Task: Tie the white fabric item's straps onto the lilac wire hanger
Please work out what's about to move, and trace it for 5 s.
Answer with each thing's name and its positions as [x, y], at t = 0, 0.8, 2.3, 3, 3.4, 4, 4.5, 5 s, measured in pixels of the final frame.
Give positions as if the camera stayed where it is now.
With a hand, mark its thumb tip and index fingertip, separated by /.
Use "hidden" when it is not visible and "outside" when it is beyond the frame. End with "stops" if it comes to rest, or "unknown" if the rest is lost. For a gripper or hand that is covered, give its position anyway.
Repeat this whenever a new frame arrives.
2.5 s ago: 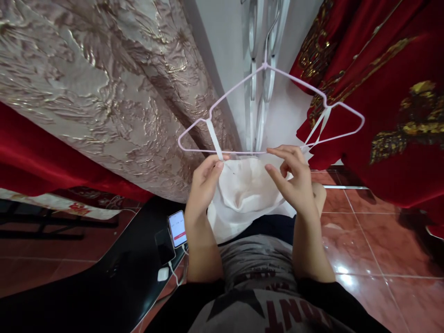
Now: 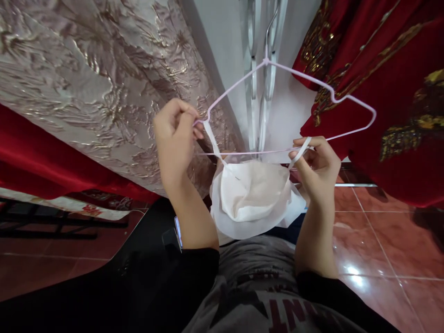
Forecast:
lilac wire hanger: [271, 109] [264, 111] [257, 109] [246, 109] [249, 109] [250, 110] [255, 108] [261, 111]
white fabric item with straps: [253, 196] [275, 193] [246, 190] [250, 191] [254, 191] [262, 186] [257, 195] [248, 196]
left hand: [191, 116]/[199, 122] [192, 139]/[203, 151] [178, 146]/[173, 136] [189, 144]/[192, 142] [195, 142]/[200, 148] [193, 144]/[199, 149] [204, 145]/[208, 148] [174, 155]/[168, 150]
right hand: [288, 153]/[292, 147] [359, 113]/[353, 113] [271, 156]/[268, 148] [267, 162]/[265, 147] [303, 128]/[300, 135] [347, 132]/[382, 100] [283, 151]/[286, 144] [320, 136]/[296, 145]

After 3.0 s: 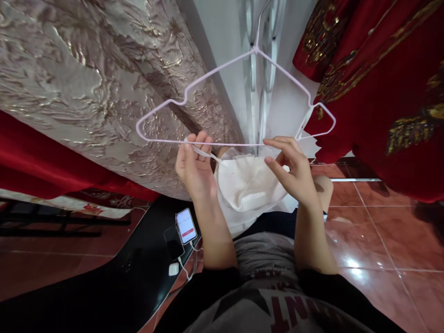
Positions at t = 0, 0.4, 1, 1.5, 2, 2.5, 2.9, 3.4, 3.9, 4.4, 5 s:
lilac wire hanger: [246, 100] [249, 100] [250, 101] [256, 99] [262, 102] [265, 101] [268, 100] [266, 96] [263, 99] [255, 100] [268, 99]
white fabric item with straps: [251, 188] [255, 188] [264, 182] [258, 191] [248, 193] [251, 190] [259, 188] [257, 184] [273, 184] [259, 187] [259, 187]
left hand: [186, 139]/[189, 137] [192, 137]/[198, 144] [189, 138]/[197, 144] [202, 140]/[206, 143] [171, 151]/[164, 145] [185, 114]/[192, 118] [193, 121]/[193, 118] [209, 132]/[211, 135] [203, 133]/[205, 145] [201, 132]/[205, 146] [227, 148]/[230, 150]
right hand: [268, 157]/[266, 142] [307, 121]/[304, 127] [354, 124]/[396, 86] [285, 145]/[288, 138] [325, 129]/[299, 139] [312, 133]/[291, 147] [307, 136]/[292, 145] [287, 150]/[292, 136] [341, 112]/[345, 107] [308, 123]/[316, 100] [283, 148]/[288, 143]

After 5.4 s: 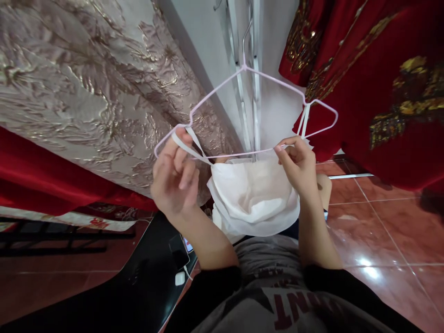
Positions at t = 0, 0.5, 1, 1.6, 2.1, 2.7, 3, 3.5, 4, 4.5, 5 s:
lilac wire hanger: [245, 111] [237, 111] [238, 112] [254, 108] [257, 109] [257, 110] [260, 108] [254, 111] stops
white fabric item with straps: [253, 195] [249, 193] [255, 190] [270, 193] [247, 191] [252, 194] [252, 190] [270, 184] [250, 188] [251, 188] [243, 189]
left hand: [170, 151]/[186, 133] [195, 146]/[204, 147] [197, 141]/[215, 157] [212, 138]/[226, 157] [181, 161]/[179, 165] [197, 131]/[201, 134] [204, 142]/[200, 143] [205, 143]/[201, 148] [209, 145]/[201, 150] [211, 165]/[217, 166] [135, 161]/[128, 143]
right hand: [275, 147]/[278, 151] [269, 154]/[268, 149] [297, 128]/[287, 129] [297, 142]/[295, 135] [304, 135]/[290, 142] [291, 140]/[289, 146] [289, 141]/[286, 146] [332, 115]/[336, 109] [285, 145]/[289, 125] [273, 145]/[278, 149] [272, 147]/[276, 151]

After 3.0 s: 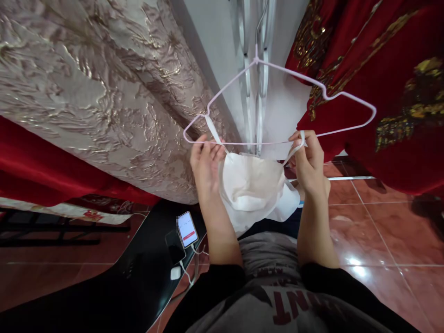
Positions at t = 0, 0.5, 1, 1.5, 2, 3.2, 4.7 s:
lilac wire hanger: [268, 105] [262, 107] [256, 105] [261, 105] [258, 106] [249, 104] [252, 106]
white fabric item with straps: [255, 188] [273, 183] [253, 186] [254, 186] [246, 187] [264, 182] [241, 190]
left hand: [207, 137]/[203, 137] [208, 137]/[204, 143] [213, 140]/[204, 144] [214, 161]/[220, 162] [136, 152]/[129, 133] [203, 138]/[207, 151] [171, 144]/[157, 133]
right hand: [296, 140]/[291, 145] [341, 115]/[345, 110] [293, 143]/[298, 122] [279, 144]/[283, 147] [278, 145]/[280, 149] [333, 112]/[348, 87] [277, 149]/[284, 125]

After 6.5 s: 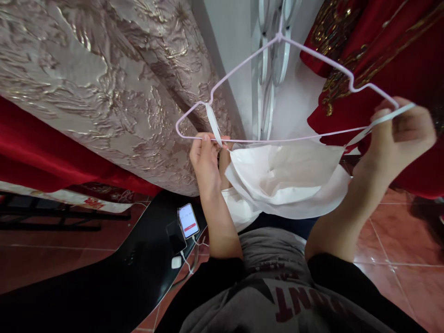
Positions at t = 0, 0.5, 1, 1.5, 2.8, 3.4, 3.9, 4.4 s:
lilac wire hanger: [283, 92] [274, 93] [280, 91] [277, 92] [270, 91] [269, 92] [274, 91] [275, 91]
white fabric item with straps: [284, 180] [262, 183] [260, 180] [255, 181] [274, 174] [266, 183] [251, 184] [261, 185]
left hand: [209, 131]/[213, 142] [208, 129]/[213, 142] [214, 144]/[233, 147] [164, 131]/[172, 119] [212, 126]/[217, 140] [220, 133]/[219, 137] [183, 131]/[170, 119] [208, 119]/[212, 111]
right hand: [374, 107]/[388, 101] [375, 86]/[385, 71] [277, 149]/[275, 133] [280, 153]/[275, 136] [338, 109]/[386, 69] [286, 148]/[303, 113] [296, 143]/[308, 120] [288, 145]/[297, 129]

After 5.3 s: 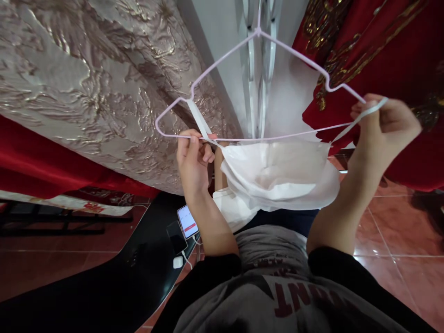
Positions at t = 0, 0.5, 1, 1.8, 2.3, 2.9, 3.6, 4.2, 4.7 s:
white fabric item with straps: [276, 178] [253, 183] [257, 180] [249, 180] [261, 178] [257, 179] [258, 185] [243, 186] [245, 182]
left hand: [199, 131]/[198, 142] [202, 131]/[199, 144] [209, 136]/[207, 136] [168, 132]/[153, 120] [204, 135]/[207, 142] [201, 133]/[202, 143] [203, 133]/[205, 141] [166, 139]/[166, 140] [178, 132]/[192, 132]
right hand: [361, 101]/[359, 101] [323, 113]/[324, 99] [275, 147]/[272, 144] [278, 144]/[278, 149] [309, 134]/[317, 119] [318, 103]/[317, 83] [282, 141]/[291, 120] [280, 145]/[289, 123] [279, 148]/[289, 122]

